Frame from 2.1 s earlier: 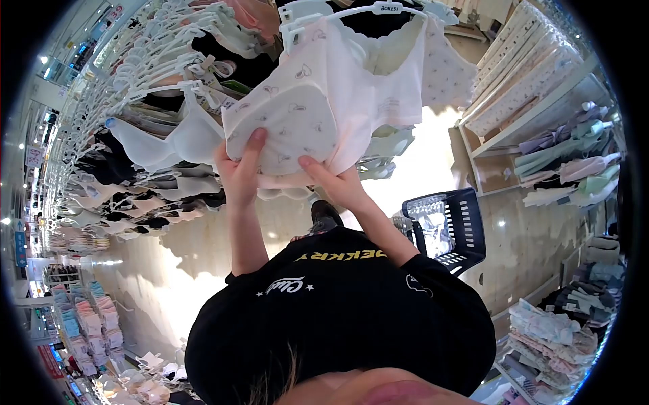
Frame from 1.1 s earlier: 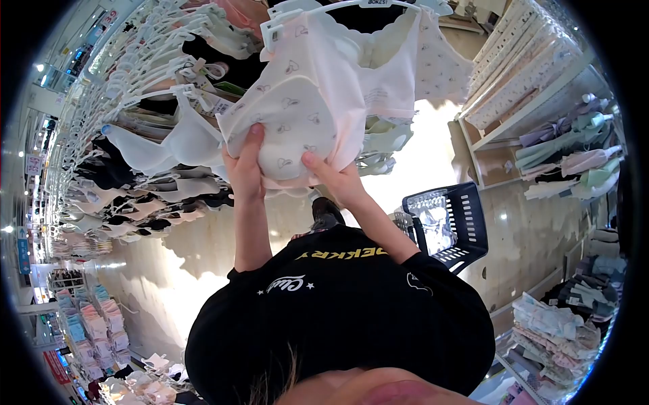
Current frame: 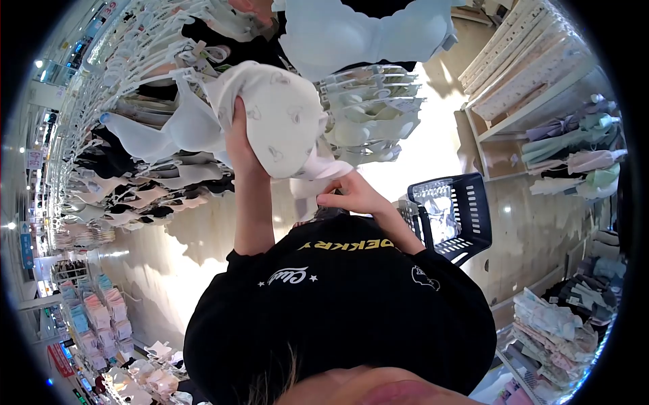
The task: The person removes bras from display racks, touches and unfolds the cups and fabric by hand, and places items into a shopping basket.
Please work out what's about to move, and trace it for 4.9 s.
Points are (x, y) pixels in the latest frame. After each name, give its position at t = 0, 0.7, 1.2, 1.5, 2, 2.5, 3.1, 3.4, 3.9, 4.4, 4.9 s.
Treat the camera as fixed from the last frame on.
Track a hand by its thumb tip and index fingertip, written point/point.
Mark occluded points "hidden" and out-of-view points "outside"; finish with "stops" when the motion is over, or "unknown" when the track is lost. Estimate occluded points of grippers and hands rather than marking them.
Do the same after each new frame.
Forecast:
pale pink bra on hanger: (289, 132) (232, 167) (271, 178) (315, 157) (375, 140) (363, 150) (352, 140) (344, 125) (364, 109) (350, 53) (344, 21)
left hand: (232, 100)/(255, 86) (192, 82)/(238, 49) (195, 96)/(238, 65) (204, 86)/(236, 70) (281, 86)/(283, 87) (269, 101)/(265, 95) (291, 116)/(278, 94) (294, 113)/(285, 97) (330, 89)/(334, 78) (290, 80)/(291, 62) (267, 73)/(263, 50)
right hand: (319, 200)/(311, 173) (327, 210)/(309, 183) (358, 212)/(355, 203) (429, 176)/(427, 167) (479, 174)/(464, 177) (464, 165)/(451, 172) (449, 156)/(438, 162) (450, 140)/(431, 153) (478, 80)/(461, 100) (487, 35)/(474, 53) (476, 15)/(464, 31)

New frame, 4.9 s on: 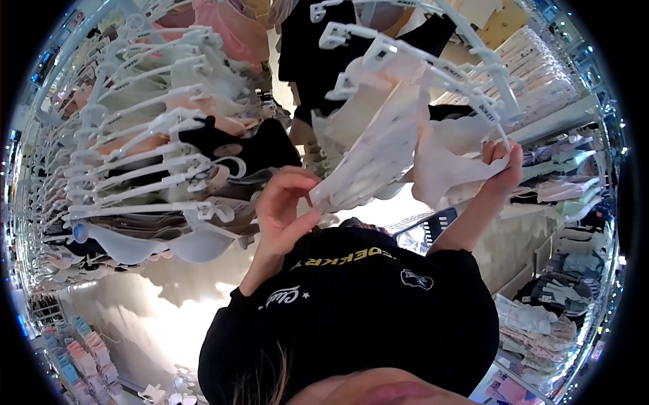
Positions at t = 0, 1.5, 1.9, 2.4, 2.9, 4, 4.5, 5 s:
pale pink bra on hanger: (406, 147) (401, 149) (410, 152) (404, 159) (410, 182) (419, 160) (433, 166) (422, 166)
left hand: (319, 218)/(309, 180) (329, 219)/(341, 188) (383, 202)/(369, 167) (382, 216)/(403, 190) (408, 225)/(405, 192) (420, 197)/(421, 191) (426, 188)/(427, 192) (424, 185)/(416, 170)
right hand: (521, 149)/(502, 157) (480, 198)/(460, 180) (451, 186)/(427, 177) (458, 186)/(440, 176) (467, 212)/(442, 194) (462, 191)/(445, 197) (454, 190)/(451, 197) (440, 198)/(441, 187)

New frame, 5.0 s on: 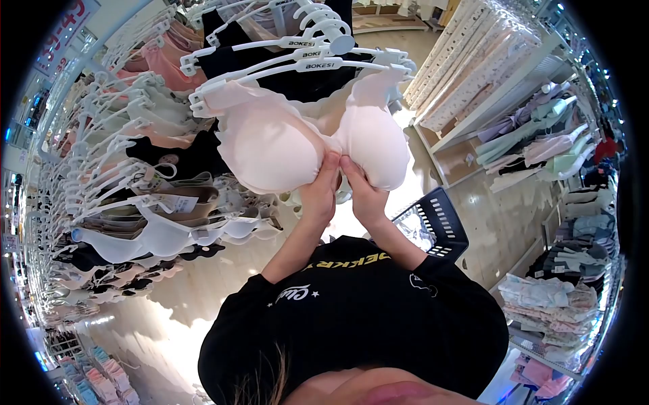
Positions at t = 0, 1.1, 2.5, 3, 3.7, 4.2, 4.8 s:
pale pink bra on hanger: (319, 137) (331, 146) (322, 148) (329, 149) (329, 149) (337, 153) (334, 154)
left hand: (328, 155)/(324, 144) (323, 171)/(336, 151) (337, 176)/(337, 168) (340, 178)/(342, 162) (344, 182)/(336, 167) (351, 190)/(345, 176) (348, 189)/(350, 193)
right hand: (343, 163)/(343, 152) (342, 182)/(345, 160) (350, 185)/(352, 169) (350, 180)/(351, 168) (361, 181)/(361, 173) (360, 183)/(362, 174) (354, 193)/(358, 179)

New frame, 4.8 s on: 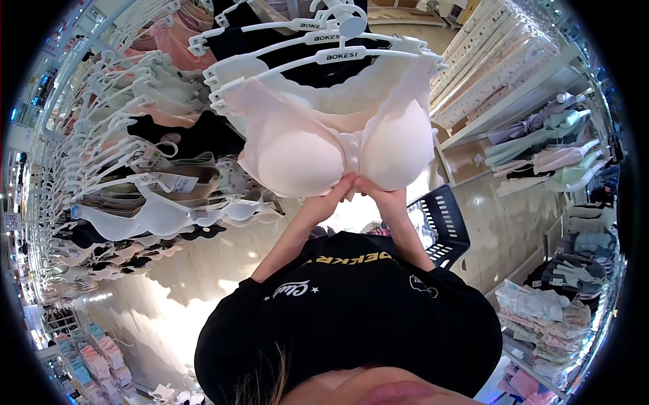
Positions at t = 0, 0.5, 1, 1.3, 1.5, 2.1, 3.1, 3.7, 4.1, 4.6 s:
pale pink bra on hanger: (340, 142) (334, 143) (338, 145) (338, 145) (338, 147) (339, 146) (337, 136) (340, 135) (343, 109) (352, 133)
left hand: (351, 179)/(353, 183) (349, 181)/(356, 188) (348, 191)/(347, 186) (348, 188)/(348, 187) (352, 193)/(352, 192) (352, 195)/(355, 192) (314, 169)/(317, 170) (256, 163)/(245, 153) (334, 159)/(253, 129) (387, 243)/(355, 198)
right hand: (358, 183)/(363, 169) (357, 181)/(357, 172) (356, 184)/(356, 178) (357, 182)/(359, 176) (357, 183)/(359, 174) (352, 188)/(350, 180) (388, 159)/(376, 167) (380, 167)/(369, 172) (392, 166)/(383, 151) (341, 220)/(340, 161)

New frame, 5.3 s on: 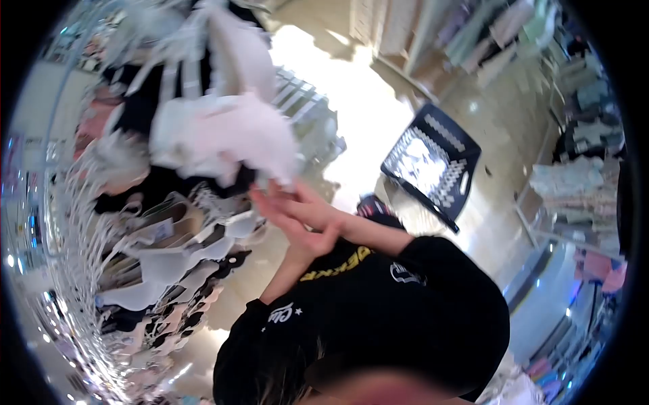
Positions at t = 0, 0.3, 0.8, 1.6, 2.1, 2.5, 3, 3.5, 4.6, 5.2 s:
pale pink bra on hanger: (238, 111) (380, 72) (423, 66) (451, 104) (444, 120) (344, 137) (407, 136) (427, 151) hidden (418, 166)
pale blue scalloped bra on hanger: (172, 132) (193, 125) (232, 124) (203, 136) (186, 139) (196, 120) (196, 120) (196, 120) (206, 113) (234, 96)
black bra on hanger: (147, 101) (200, 153) (225, 99) (211, 129) (195, 143) (192, 70) stops
left hand: (338, 221)/(253, 195) (290, 238)/(256, 189) (224, 145)/(221, 133) (183, 177)/(181, 149) (220, 223)/(177, 190) (237, 223)/(220, 198) (311, 232)/(309, 204) (289, 208)/(288, 188) (162, 171)/(175, 166) (153, 172)/(155, 168)
right hand: (271, 199)/(262, 174) (286, 173)/(285, 166) (317, 139)/(326, 137) (424, 166)/(420, 133) (351, 209)/(356, 172) (238, 228)/(237, 213) (394, 176)/(390, 185) (423, 153)/(426, 152) (285, 92)/(288, 58) (311, 86)/(320, 55)

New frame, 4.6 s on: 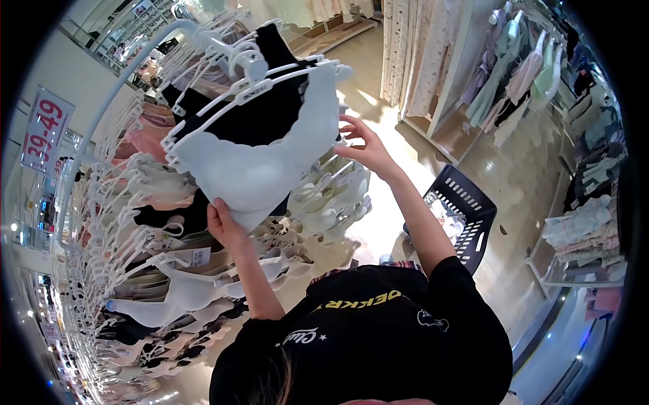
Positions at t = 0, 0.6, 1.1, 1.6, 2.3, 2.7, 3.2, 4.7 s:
pale blue scalloped bra on hanger: (269, 157) (296, 147) (296, 139) (294, 136) (298, 135) (289, 147) (279, 154) (309, 168)
left hand: (214, 200)/(227, 198) (205, 200)/(205, 196) (207, 206)/(200, 204) (200, 212)/(202, 212) (219, 210)/(219, 203) (284, 202)/(256, 184) (240, 220)/(235, 209) (215, 193)/(232, 176)
right hand: (337, 150)/(341, 119) (359, 148)/(365, 119) (350, 149)/(345, 140) (356, 152)/(354, 148) (360, 173)/(344, 149) (331, 221)/(308, 177) (345, 194)/(329, 154) (277, 83)/(272, 34)

